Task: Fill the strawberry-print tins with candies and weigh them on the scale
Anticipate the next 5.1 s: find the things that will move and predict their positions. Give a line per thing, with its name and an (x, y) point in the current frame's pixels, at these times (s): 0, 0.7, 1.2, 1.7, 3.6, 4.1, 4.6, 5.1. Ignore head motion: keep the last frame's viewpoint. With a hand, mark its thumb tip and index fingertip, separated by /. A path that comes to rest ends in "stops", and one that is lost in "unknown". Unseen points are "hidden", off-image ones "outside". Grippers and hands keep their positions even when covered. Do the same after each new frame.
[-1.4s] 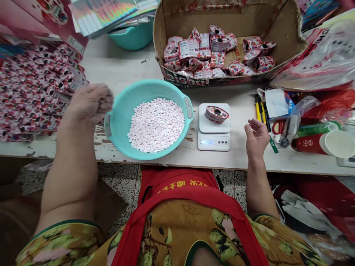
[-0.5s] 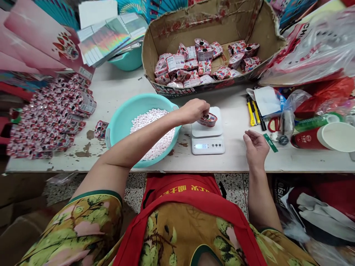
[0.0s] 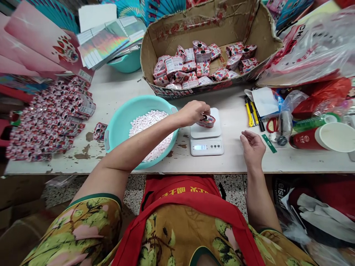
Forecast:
strawberry-print tin: (206, 120) (174, 86) (113, 110) (109, 113) stops
strawberry-print tin: hidden hidden hidden (191, 58) hidden hidden hidden (151, 124)
left hand: (201, 116)/(208, 116) (164, 93)/(163, 94) (113, 110)/(110, 112) (150, 141)/(143, 138) (110, 99)/(123, 107) (117, 97)/(127, 109) (113, 93)/(129, 109) (113, 89)/(132, 105)
right hand: (240, 136)/(245, 132) (218, 80)/(223, 70) (177, 83)/(183, 76) (192, 62)/(192, 60) unknown

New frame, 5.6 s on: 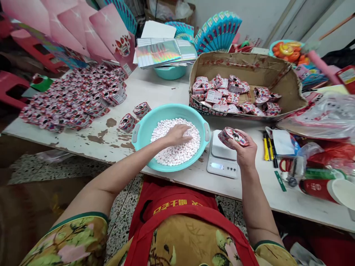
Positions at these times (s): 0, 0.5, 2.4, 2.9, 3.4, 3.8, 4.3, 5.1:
strawberry-print tin: (233, 137) (231, 141) (231, 141) (231, 141) (231, 141) (231, 141) (231, 142) (228, 124)
strawberry-print tin: hidden hidden (182, 131) (181, 131) (183, 132) (186, 135) (263, 152) (242, 142)
left hand: (193, 137)/(191, 129) (186, 147)/(182, 148) (171, 101)/(174, 113) (175, 99)/(177, 112) (177, 99)/(182, 113) (175, 98)/(180, 114) (224, 138)/(220, 137) (226, 129)/(220, 129)
right hand: (225, 140)/(231, 131) (242, 100)/(248, 102) (176, 137)/(177, 127) (175, 137)/(177, 130) (175, 136)/(177, 130) (178, 140)/(178, 131) (255, 153)/(262, 143) (237, 140)/(242, 134)

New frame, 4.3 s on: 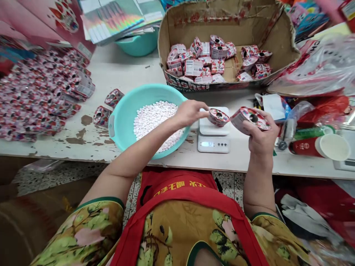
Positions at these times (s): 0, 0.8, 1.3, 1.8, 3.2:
strawberry-print tin: (218, 117) (212, 98) (172, 111) (172, 114) (261, 145)
strawberry-print tin: (250, 120) (230, 114) (216, 116) (216, 116) (223, 120)
left hand: (209, 114)/(205, 114) (208, 103)/(202, 104) (158, 104)/(156, 111) (158, 105)/(161, 105) (219, 118)/(221, 115)
right hand: (242, 124)/(249, 111) (224, 114)/(229, 107) (165, 119)/(170, 98) (166, 126)/(171, 110) (255, 146)/(264, 143)

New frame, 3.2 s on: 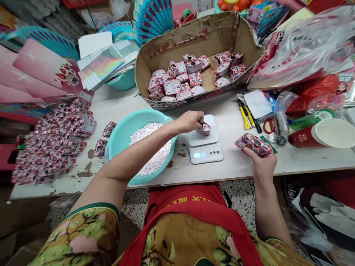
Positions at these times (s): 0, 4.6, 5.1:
strawberry-print tin: (204, 129) (99, 159) (99, 159)
left hand: (200, 127)/(201, 125) (129, 156)/(140, 150) (122, 155)/(136, 149)

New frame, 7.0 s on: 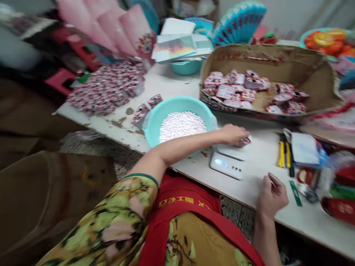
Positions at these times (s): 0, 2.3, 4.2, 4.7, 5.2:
strawberry-print tin: hidden hidden (284, 108) (249, 112) (197, 118)
left hand: (241, 144)/(246, 138) (129, 98)/(133, 94) (192, 138)/(185, 126) (198, 135)/(195, 133) (175, 110)/(177, 118)
right hand: (266, 177)/(269, 174) (131, 91)/(151, 83) (278, 109)/(291, 112) unknown

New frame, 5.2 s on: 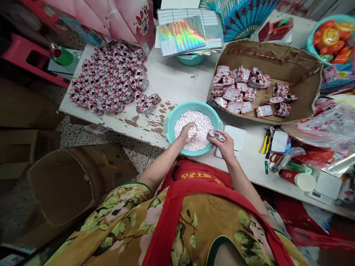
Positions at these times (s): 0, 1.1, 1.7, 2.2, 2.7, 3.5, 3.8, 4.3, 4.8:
strawberry-print tin: (216, 136) (204, 124) (208, 124) (209, 126) (240, 138) (236, 137) stops
strawberry-print tin: hidden hidden hidden hidden hidden (238, 95) (239, 117) (201, 132) (202, 128)
left hand: (195, 123)/(195, 126) (203, 101)/(200, 113) (207, 99)/(203, 111) (210, 99)/(204, 111) (208, 125)/(206, 120) unknown
right hand: (210, 139)/(216, 131) (199, 128)/(201, 122) (201, 128)/(202, 122) (202, 130)/(204, 124) (236, 138)/(239, 136) (234, 101)/(239, 94) (235, 119)/(238, 113) (196, 136)/(198, 130) (198, 132)/(199, 127)

